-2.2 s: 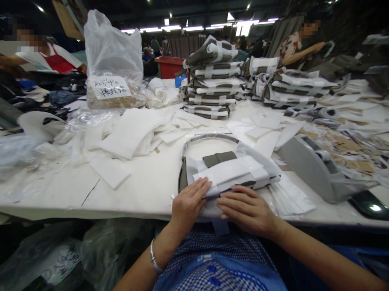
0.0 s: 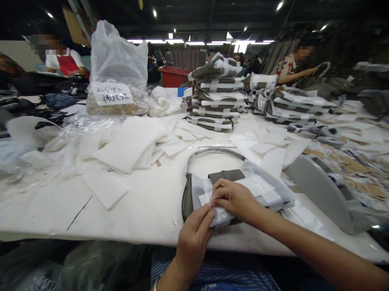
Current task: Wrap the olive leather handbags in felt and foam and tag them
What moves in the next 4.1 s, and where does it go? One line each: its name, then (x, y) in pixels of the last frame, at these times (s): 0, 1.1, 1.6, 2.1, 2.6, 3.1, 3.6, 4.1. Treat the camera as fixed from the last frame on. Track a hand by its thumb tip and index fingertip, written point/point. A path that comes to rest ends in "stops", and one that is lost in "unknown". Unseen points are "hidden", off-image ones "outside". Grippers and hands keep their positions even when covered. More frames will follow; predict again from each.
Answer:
olive leather handbag: (234, 190) (233, 194) (235, 195) (238, 194) (231, 195) (228, 197) (225, 194) (231, 193)
white felt strip: (216, 210) (221, 209) (223, 209) (224, 210) (220, 210) (212, 209) (215, 208) (216, 208)
piece of clear tape: hidden hidden outside outside (277, 215) (204, 198) (205, 198) (210, 199)
left hand: (208, 222)/(214, 212) (212, 223)/(220, 210) (213, 224)/(220, 209) (215, 225)/(222, 209) (210, 221)/(218, 210) stops
right hand: (212, 201)/(213, 205) (350, 183)/(354, 195) outside outside/(388, 233) (292, 227)/(284, 228) (217, 201)/(199, 198) (209, 197)/(200, 195) (204, 176)/(201, 171)

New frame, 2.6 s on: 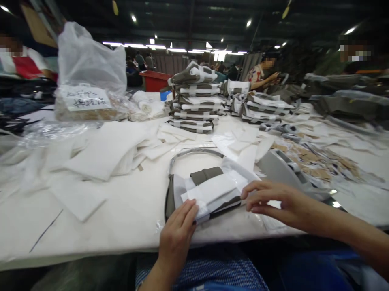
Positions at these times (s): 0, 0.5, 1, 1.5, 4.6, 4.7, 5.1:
olive leather handbag: (208, 190) (205, 192) (203, 190) (207, 188) hidden (211, 153) (204, 165)
coiled wrapped shoulder strap: hidden hidden hidden hidden hidden (295, 112) (200, 159)
piece of clear tape: (243, 200) (184, 196) (185, 196) (189, 197) hidden hidden hidden
right hand: (252, 209)/(249, 212) (196, 197)/(179, 197) (189, 195)/(181, 195) (185, 176)/(182, 172) unknown

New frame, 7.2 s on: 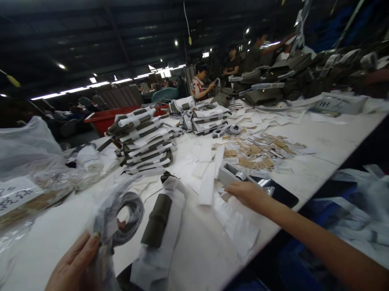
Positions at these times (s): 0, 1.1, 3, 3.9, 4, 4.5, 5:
olive leather handbag: (155, 230) (139, 252) hidden (130, 277) (127, 278) outside outside
coiled wrapped shoulder strap: (125, 217) (130, 214) hidden (116, 237) (114, 237) (115, 238) (110, 237)
white and brown cardboard strip: hidden hidden (221, 197) (169, 220) (160, 220) (107, 232) (103, 243)
left hand: (105, 234)/(102, 223) (109, 229)/(119, 213) unknown
right hand: (230, 191)/(225, 193) (226, 193)/(223, 196) (226, 198)/(228, 200) (176, 221)/(179, 221) (164, 223)/(167, 224) (123, 242)/(117, 229) (106, 244)/(106, 226)

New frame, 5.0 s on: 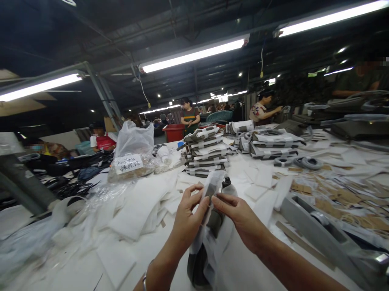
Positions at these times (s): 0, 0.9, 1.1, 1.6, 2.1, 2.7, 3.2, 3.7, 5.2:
olive leather handbag: (210, 234) (212, 232) (212, 232) (222, 223) (225, 209) (220, 229) hidden hidden (219, 229)
white and brown cardboard strip: (205, 200) (210, 201) (208, 200) (203, 203) (206, 200) (202, 213) hidden hidden (218, 212)
piece of clear tape: hidden hidden hidden hidden hidden hidden (361, 240) (385, 265) (221, 211)
left hand: (208, 197)/(209, 188) (210, 202)/(207, 195) (208, 204)/(207, 197) (202, 209)/(201, 195) (211, 220)/(205, 194) (213, 209)/(206, 200) unknown
right hand: (214, 198)/(205, 192) (212, 202)/(207, 194) (210, 200)/(207, 195) (206, 204)/(210, 206) (210, 206)/(208, 204) (259, 212)/(253, 204) (361, 234)/(355, 241) outside (224, 214)/(216, 208)

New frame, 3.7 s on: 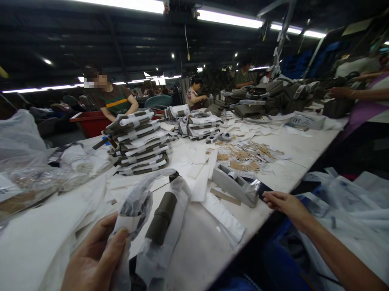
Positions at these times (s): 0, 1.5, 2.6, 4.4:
olive leather handbag: hidden (157, 236) (156, 247) (167, 214)
white and brown cardboard strip: hidden (155, 216) (147, 220) (147, 205)
piece of clear tape: (259, 192) (149, 221) (137, 230) hidden
right hand: (264, 195)/(262, 197) (154, 223)/(142, 220) (133, 228)/(139, 213) (242, 142)/(242, 148)

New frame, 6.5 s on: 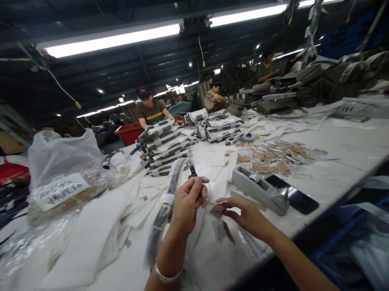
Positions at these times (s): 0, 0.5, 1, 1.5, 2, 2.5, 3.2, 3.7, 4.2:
olive leather handbag: (179, 218) (179, 218) (179, 218) (179, 218) (179, 218) (179, 218) (179, 218) (166, 226) (167, 224)
brown hang tag with string: (219, 210) (222, 200) (237, 183) (218, 202) (221, 206) (202, 244) (215, 244) (182, 241) (182, 268)
brown hang tag with white labels: (224, 230) (219, 235) (214, 239) (214, 239) (214, 239) (214, 239) (214, 239) hidden hidden
left hand: (202, 177)/(208, 182) (201, 181)/(207, 185) (204, 183)/(211, 187) (188, 184)/(197, 185) (176, 196)/(185, 204) (166, 203)/(176, 213) (147, 214)/(157, 212) (164, 242)/(167, 243) (131, 241)/(133, 254)
right hand: (224, 211)/(216, 205) (230, 195)/(227, 196) (245, 180)/(244, 178) (223, 203)/(223, 203) (227, 206)/(222, 205) (208, 236)/(199, 219) (195, 221)/(196, 227) (166, 227)/(169, 239) (167, 258)/(167, 237)

